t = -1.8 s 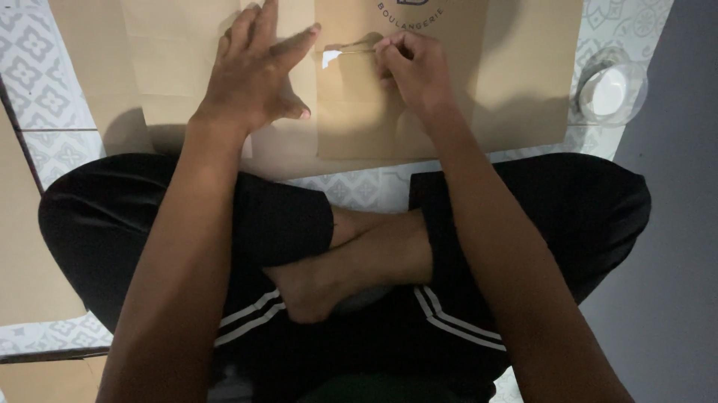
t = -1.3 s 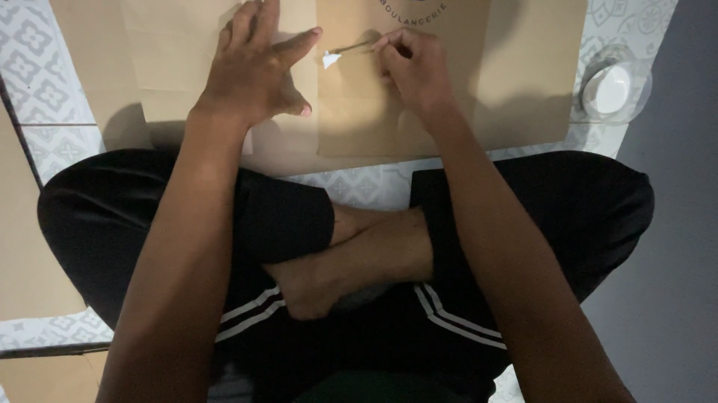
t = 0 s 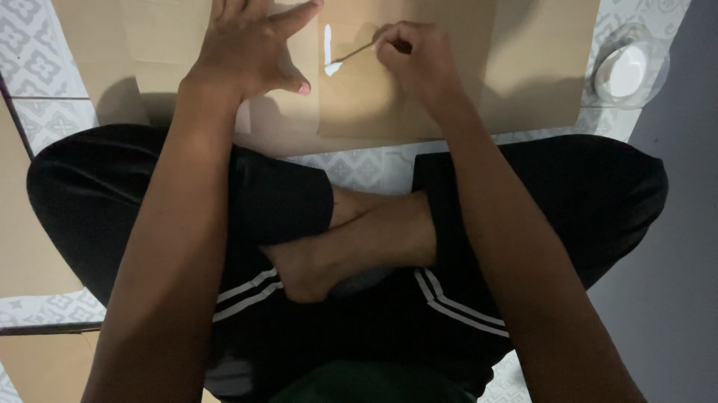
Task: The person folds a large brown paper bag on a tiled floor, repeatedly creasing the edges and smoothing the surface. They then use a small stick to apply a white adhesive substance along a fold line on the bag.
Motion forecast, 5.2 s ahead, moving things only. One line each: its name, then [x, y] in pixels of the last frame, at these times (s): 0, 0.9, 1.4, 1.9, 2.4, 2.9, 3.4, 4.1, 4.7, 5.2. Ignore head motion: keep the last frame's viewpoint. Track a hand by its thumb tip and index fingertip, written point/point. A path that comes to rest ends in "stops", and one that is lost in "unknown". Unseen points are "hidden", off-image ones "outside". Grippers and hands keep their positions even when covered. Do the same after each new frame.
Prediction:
small wooden glue stick: [353, 54] [351, 63] [348, 72] [347, 79] [349, 87] [347, 88] [346, 88] [348, 86] [348, 84] [349, 74]
left hand: [311, 93]/[318, 1] [306, 89]/[305, 25] [305, 87]/[307, 7] [301, 85]/[301, 18] [302, 83]/[294, 26] [303, 79]/[279, 21] [304, 78]/[277, 27] [303, 80]/[282, 15] unknown
right hand: [381, 48]/[374, 52] [378, 57]/[371, 62] [377, 66]/[374, 76] [374, 71]/[369, 77] [375, 77]/[367, 83] [372, 76]/[367, 85] [371, 76]/[365, 84] [377, 74]/[370, 84] [373, 75]/[371, 84] [376, 70]/[377, 82]

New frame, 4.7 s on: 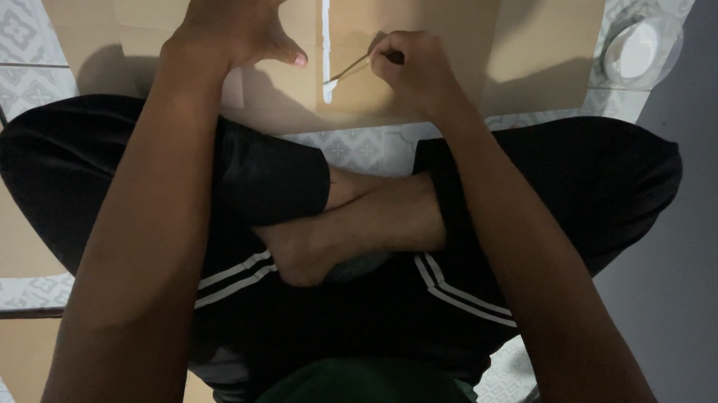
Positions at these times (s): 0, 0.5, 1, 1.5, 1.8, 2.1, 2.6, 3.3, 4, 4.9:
small wooden glue stick: [349, 69] [350, 59] [358, 37] outside outside outside outside outside outside outside
right hand: [376, 61]/[373, 71] [379, 56]/[380, 68] [388, 35]/[382, 43] outside outside outside outside outside outside outside

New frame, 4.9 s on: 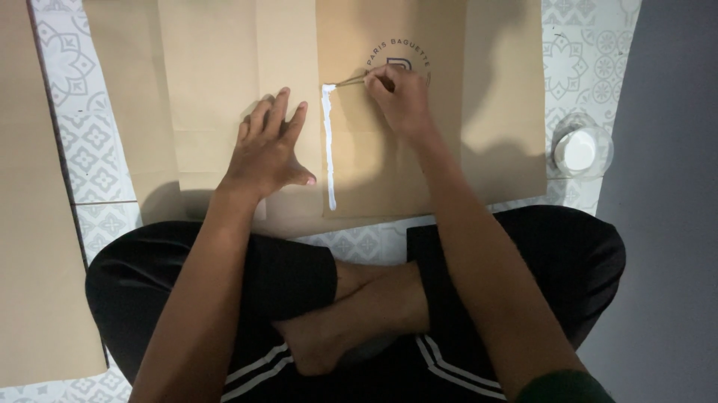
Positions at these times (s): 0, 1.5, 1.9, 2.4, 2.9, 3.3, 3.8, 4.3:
small wooden glue stick: [348, 83] [346, 64] [353, 51] [351, 64] [348, 52] [348, 51] [354, 31] [351, 40]
right hand: [367, 78]/[363, 84] [371, 65]/[364, 72] [376, 42]/[376, 58] [374, 54]/[371, 68] [373, 48]/[369, 60] [372, 47]/[366, 57] [379, 20]/[380, 43] [372, 32]/[371, 49]

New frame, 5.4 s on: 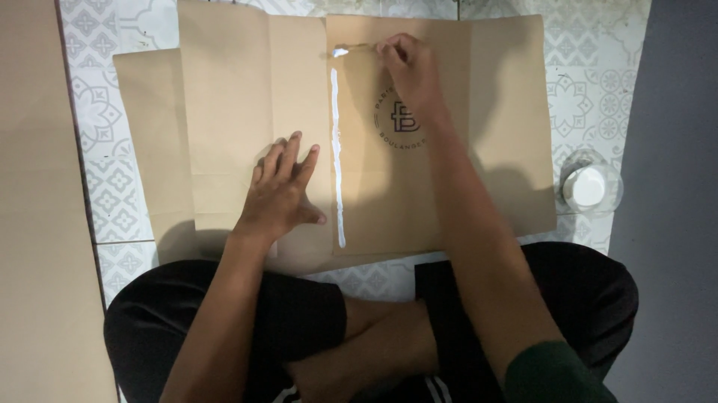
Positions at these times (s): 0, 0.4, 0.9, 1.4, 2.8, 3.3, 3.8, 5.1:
right hand: [382, 46]/[382, 63] [379, 54]/[382, 68] [380, 57]/[377, 68] [379, 55]/[389, 72] [383, 44]/[378, 54] [386, 41]/[379, 47] [385, 34]/[386, 50] [386, 36]/[387, 54]

